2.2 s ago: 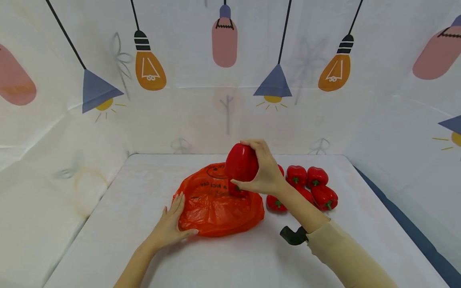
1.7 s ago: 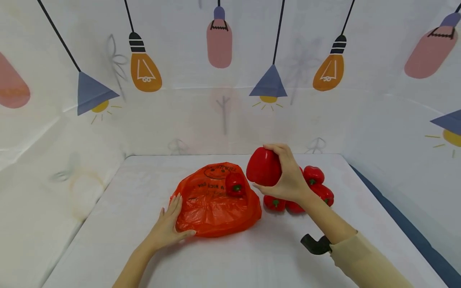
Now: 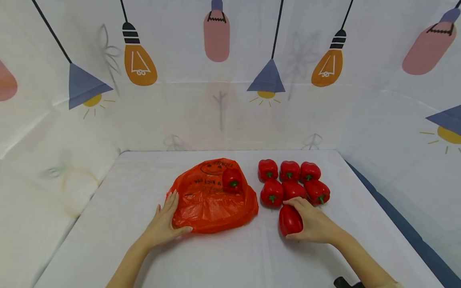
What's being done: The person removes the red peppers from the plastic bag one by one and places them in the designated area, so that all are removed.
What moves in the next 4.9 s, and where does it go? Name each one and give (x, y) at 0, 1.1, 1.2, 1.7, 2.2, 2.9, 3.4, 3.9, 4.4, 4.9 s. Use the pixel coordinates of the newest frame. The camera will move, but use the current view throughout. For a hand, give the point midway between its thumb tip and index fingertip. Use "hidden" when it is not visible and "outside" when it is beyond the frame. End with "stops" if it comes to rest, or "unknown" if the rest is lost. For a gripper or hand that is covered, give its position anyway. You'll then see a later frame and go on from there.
right hand: (287, 223) (289, 211) (290, 207) (277, 196) (246, 190) (214, 178) (208, 167) (217, 173) (221, 179) (223, 184)

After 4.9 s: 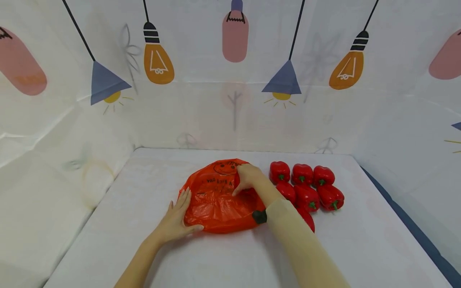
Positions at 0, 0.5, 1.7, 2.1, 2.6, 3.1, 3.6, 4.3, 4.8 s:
red bell pepper: (242, 180) (241, 180) (266, 167) (287, 168) (310, 176) (331, 186) (339, 207) (331, 223) (326, 222)
right hand: (234, 184) (234, 183) (263, 169) (284, 168) (309, 177) (332, 187) (339, 213) (328, 229) (322, 227)

